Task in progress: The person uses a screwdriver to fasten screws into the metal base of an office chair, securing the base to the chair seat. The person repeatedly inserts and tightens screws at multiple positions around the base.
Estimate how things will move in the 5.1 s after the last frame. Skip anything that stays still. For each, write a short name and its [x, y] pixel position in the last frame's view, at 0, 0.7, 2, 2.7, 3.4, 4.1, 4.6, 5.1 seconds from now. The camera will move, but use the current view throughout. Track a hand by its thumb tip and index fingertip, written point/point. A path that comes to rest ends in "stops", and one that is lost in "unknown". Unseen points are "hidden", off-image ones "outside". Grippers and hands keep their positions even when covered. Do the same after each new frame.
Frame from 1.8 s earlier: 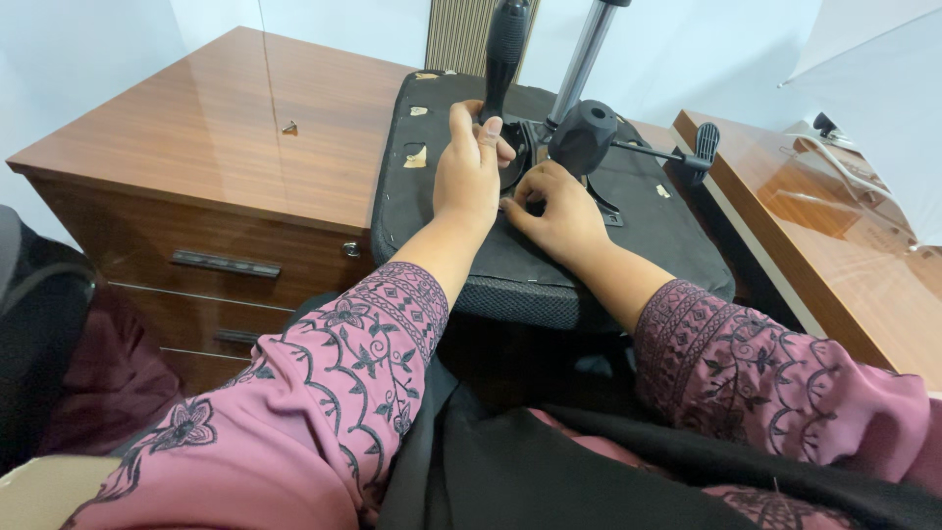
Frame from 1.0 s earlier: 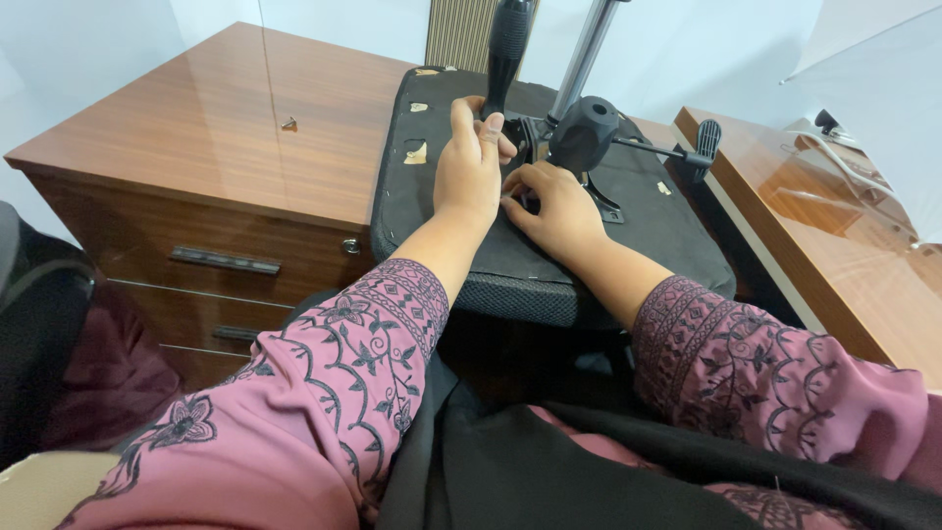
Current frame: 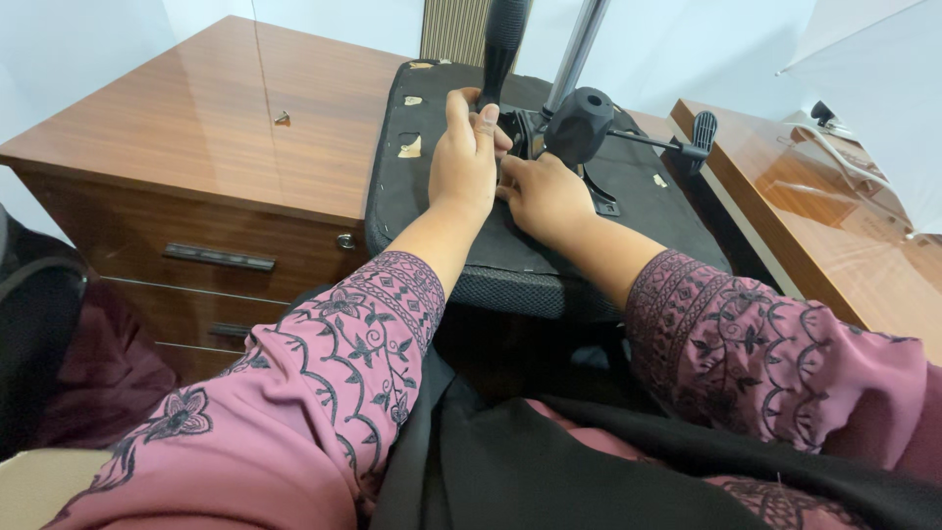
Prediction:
black-handled screwdriver: [493, 79] [501, 80] [484, 108] [517, 90] [538, 75] [531, 83] [527, 88] [515, 90]
left hand: [492, 106]/[483, 99] [498, 105]/[490, 101] [483, 112]/[480, 96] [534, 114]/[518, 95] [544, 106]/[520, 94] [529, 106]/[521, 101] [523, 106]/[519, 103] [503, 100]/[507, 84]
right hand: [502, 192]/[509, 186] [503, 192]/[518, 194] [504, 187]/[491, 172] [504, 201]/[499, 189] [511, 192]/[501, 180] stops

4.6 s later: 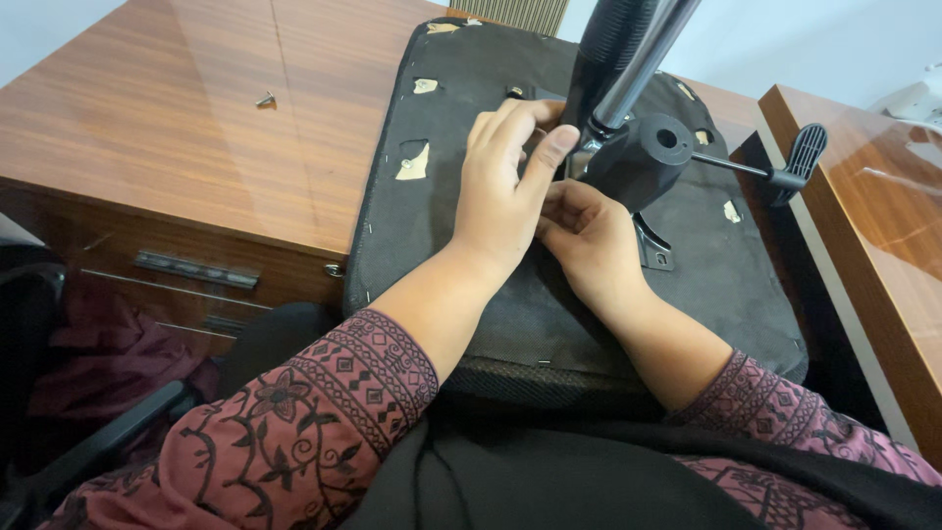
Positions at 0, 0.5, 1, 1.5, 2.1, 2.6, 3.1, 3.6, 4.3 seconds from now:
black-handled screwdriver: [580, 100] [562, 100] [572, 101] [557, 92] [569, 92] [568, 97] [563, 93] [566, 96] [569, 99]
left hand: [570, 129]/[565, 116] [544, 115]/[553, 88] [581, 141]/[563, 91] [579, 125]/[544, 102] [583, 133]/[554, 99] [551, 124]/[571, 109] [554, 118]/[566, 100] [575, 128]/[557, 102] [568, 127]/[567, 104]

